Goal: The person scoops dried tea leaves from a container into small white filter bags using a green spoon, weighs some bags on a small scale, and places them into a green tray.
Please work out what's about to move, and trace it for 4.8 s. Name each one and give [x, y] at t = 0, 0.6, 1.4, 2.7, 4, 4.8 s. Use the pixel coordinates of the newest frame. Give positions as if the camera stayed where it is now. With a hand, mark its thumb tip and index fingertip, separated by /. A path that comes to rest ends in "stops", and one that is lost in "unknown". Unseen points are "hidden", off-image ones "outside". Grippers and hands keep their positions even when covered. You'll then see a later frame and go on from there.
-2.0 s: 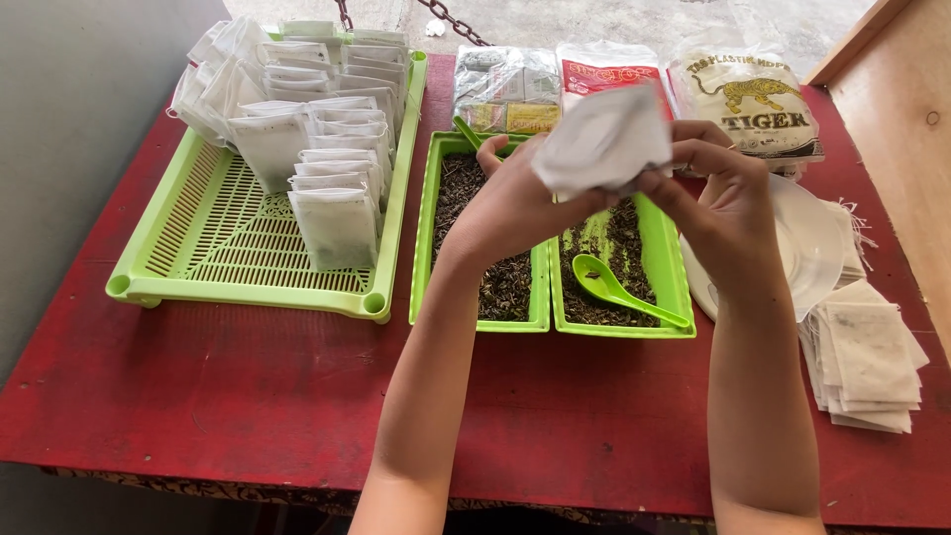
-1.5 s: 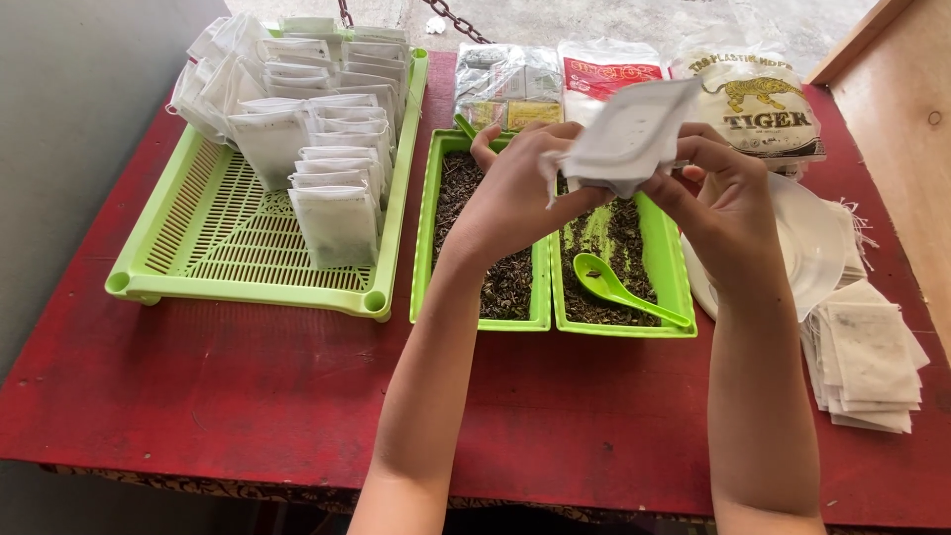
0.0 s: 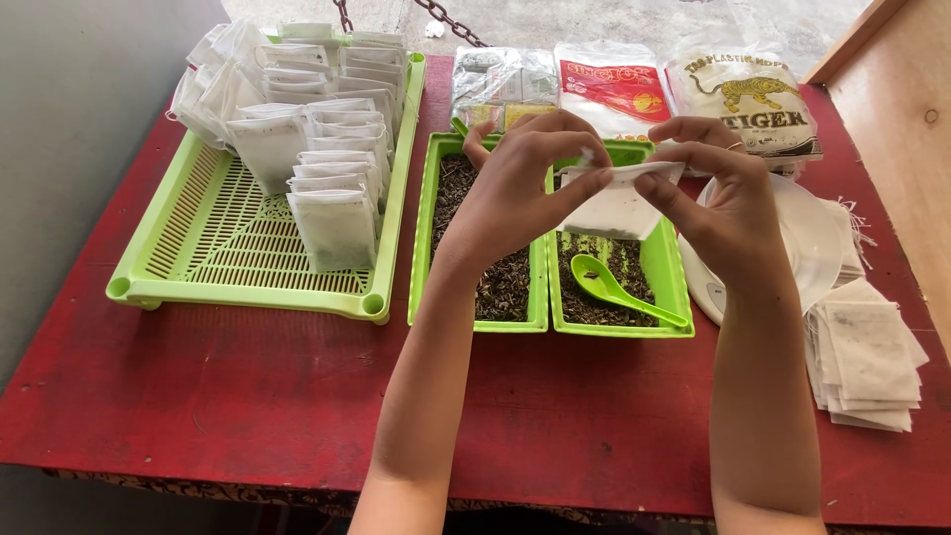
white tea filter bag: [617, 201] [605, 205] [613, 221] [586, 195] [598, 205] [566, 182]
left hand: [615, 175]/[606, 177] [566, 151]/[559, 154] [615, 187]/[602, 189] [579, 168]/[574, 162] [612, 258]/[603, 223] [522, 213]/[525, 204]
right hand: [636, 179]/[642, 167] [632, 181]/[639, 176] [620, 184]/[643, 188] [615, 180]/[621, 170] [632, 192]/[640, 180] [617, 301]/[640, 296]

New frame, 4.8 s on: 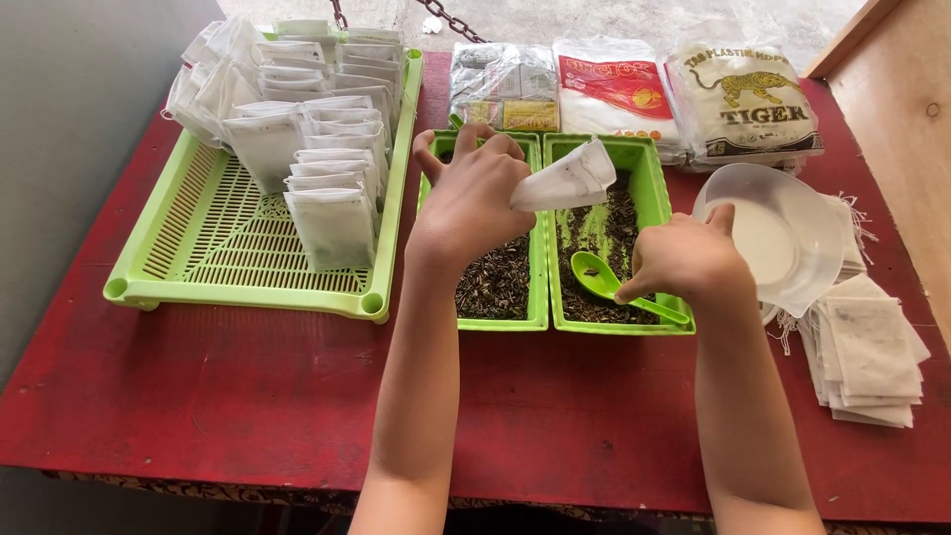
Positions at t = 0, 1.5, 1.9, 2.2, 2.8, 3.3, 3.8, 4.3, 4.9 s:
white tea filter bag: [566, 180] [571, 181] [572, 182] [572, 182] [558, 196] [579, 214] [576, 189] [554, 176] [563, 184]
green plastic spoon: [615, 288] [605, 213] [592, 231] [604, 263] [649, 214] [673, 170] [657, 140] [637, 231] [613, 289]
left hand: [522, 212]/[525, 202] [526, 209]/[525, 196] [526, 208]/[529, 195] [525, 210]/[527, 197] [495, 218]/[505, 219] [516, 233]/[526, 242] [582, 224]/[545, 221] [543, 210]/[515, 212] [551, 219]/[524, 218]
right hand: [618, 299]/[640, 294] [641, 208]/[645, 198] [618, 213]/[620, 205] [614, 232]/[623, 231] [693, 167]/[696, 185] [740, 140]/[729, 157] [732, 174]/[714, 150] [652, 191]/[667, 207] [647, 250]/[672, 254]

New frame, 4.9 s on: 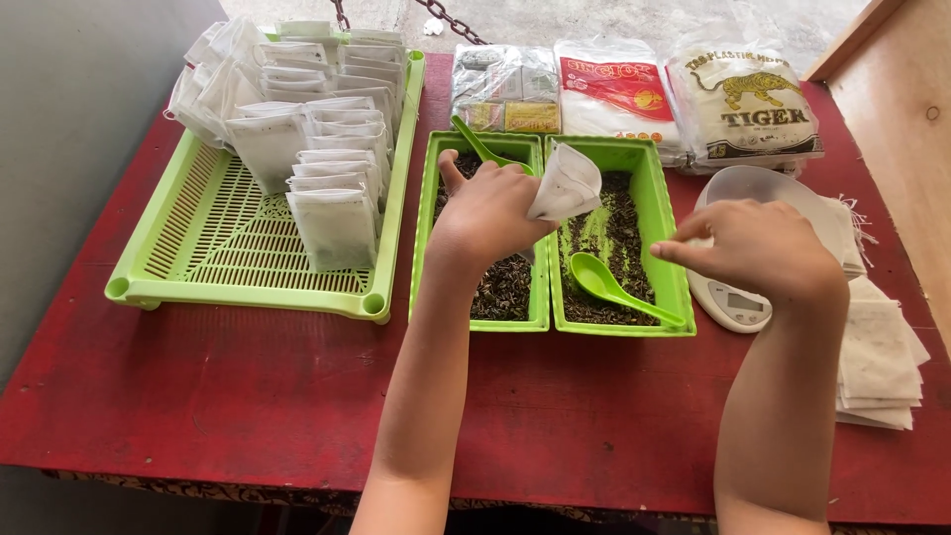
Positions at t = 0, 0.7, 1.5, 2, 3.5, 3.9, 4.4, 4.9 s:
white tea filter bag: [565, 186] [613, 172] [612, 153] [639, 136] [623, 168] [632, 152] [642, 167] [630, 163]
left hand: [553, 221]/[526, 220] [596, 241]/[577, 169] [597, 220]/[571, 198] [586, 197]/[576, 198] [598, 198]/[587, 175] [601, 206]/[584, 201] [610, 179]/[602, 176] [606, 232]/[587, 220]
right hand: [649, 252]/[674, 255] [645, 166]/[644, 160] [613, 194]/[609, 162] [597, 198]/[619, 191] [598, 214]/[602, 182] [607, 199]/[612, 177] [600, 184]/[611, 186] [612, 182]/[618, 180]

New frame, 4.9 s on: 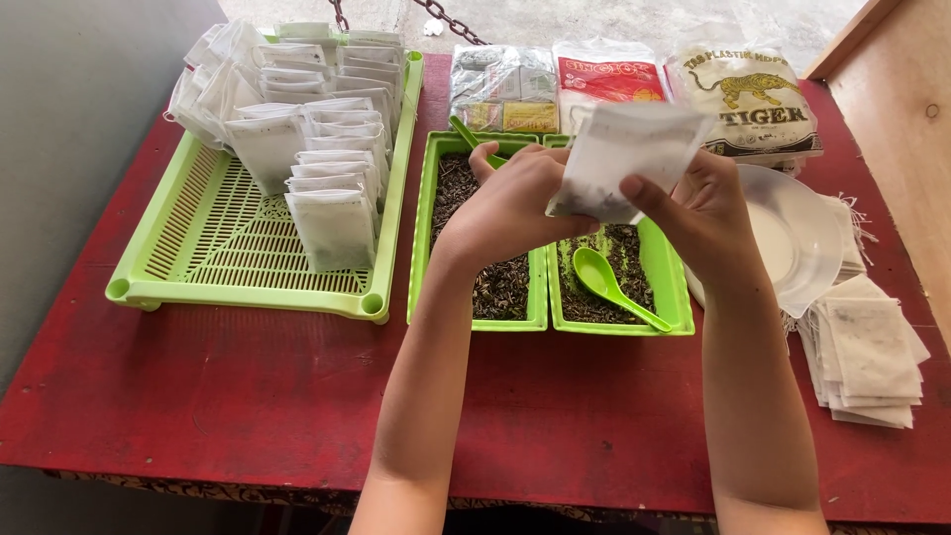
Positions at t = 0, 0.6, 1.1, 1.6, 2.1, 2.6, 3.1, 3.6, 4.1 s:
white tea filter bag: [624, 160] [602, 196] [591, 219] [605, 215] [584, 200] [596, 209] [601, 216] [591, 226] [595, 210]
left hand: [601, 229]/[583, 218] [583, 202]/[566, 214] [600, 199]/[598, 186] [608, 204]/[580, 181] [573, 176]/[573, 170] [587, 180]/[585, 170] [599, 187]/[588, 176] [597, 192]/[585, 187] [593, 256]/[593, 219]
right hand: [606, 179]/[612, 178] [623, 174]/[626, 150] [607, 191]/[615, 179] [598, 191]/[624, 186] [611, 189]/[606, 164] [610, 185]/[631, 176] [617, 189]/[633, 180] [612, 192]/[623, 184] [625, 200]/[637, 184]

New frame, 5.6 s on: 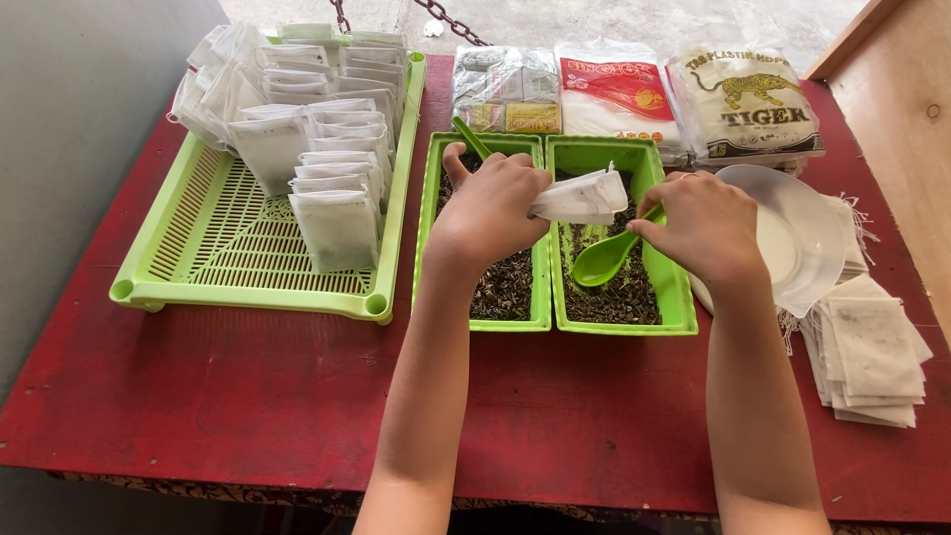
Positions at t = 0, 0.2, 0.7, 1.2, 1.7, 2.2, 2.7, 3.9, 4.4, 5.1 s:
white tea filter bag: [581, 198] [581, 198] [579, 201] [578, 201] [576, 202] [563, 210] [583, 221] [576, 202] [598, 171] [621, 171]
green plastic spoon: [615, 250] [593, 237] [609, 233] [593, 265] [621, 253] [691, 194] [679, 167] [615, 286] stops
left hand: [532, 216]/[539, 207] [532, 217]/[539, 206] [529, 219]/[538, 207] [528, 221]/[537, 205] [527, 221]/[533, 211] [507, 226]/[511, 231] [563, 248]/[545, 259] [546, 225]/[542, 219] [596, 232]/[572, 199] [591, 200]/[584, 206]
right hand: [643, 227]/[648, 225] [613, 214]/[622, 210] [626, 207]/[630, 200] [586, 236]/[604, 229] [620, 209]/[633, 227] [731, 141]/[730, 150] [715, 140]/[714, 152] [626, 248]/[632, 243] [608, 180]/[619, 173] [676, 154]/[680, 147]

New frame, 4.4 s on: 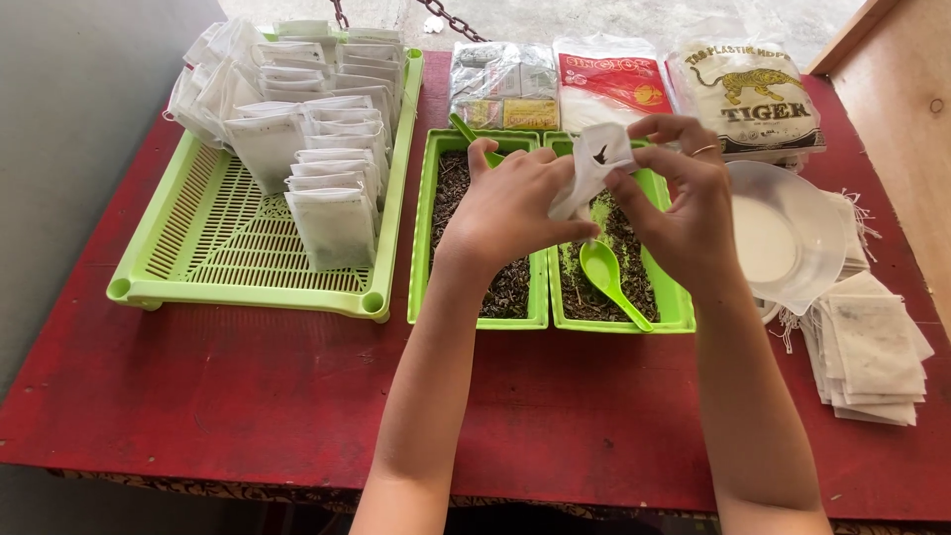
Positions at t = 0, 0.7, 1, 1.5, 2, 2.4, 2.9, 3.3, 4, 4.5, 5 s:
white tea filter bag: [593, 168] [615, 168] [619, 153] [631, 144] [626, 129] [612, 146] [616, 159] [620, 149] [614, 158] [597, 172] [578, 176]
left hand: [591, 230]/[566, 197] [585, 198]/[578, 204] [594, 190]/[585, 183] [604, 212]/[574, 196] [595, 182]/[578, 189] [601, 170]/[594, 170] [602, 162]/[588, 180] [605, 212]/[589, 196] [594, 192]/[587, 166] [568, 173]/[566, 165] [545, 171]/[538, 174]
right hand: [602, 177]/[613, 170] [670, 150]/[674, 144] [597, 210]/[609, 180] [596, 209]/[599, 188] [597, 208]/[604, 190] [602, 207]/[610, 189] [606, 189]/[608, 162] [615, 178]/[631, 176] [612, 181]/[627, 169] [610, 172]/[619, 155] [605, 177]/[609, 165]

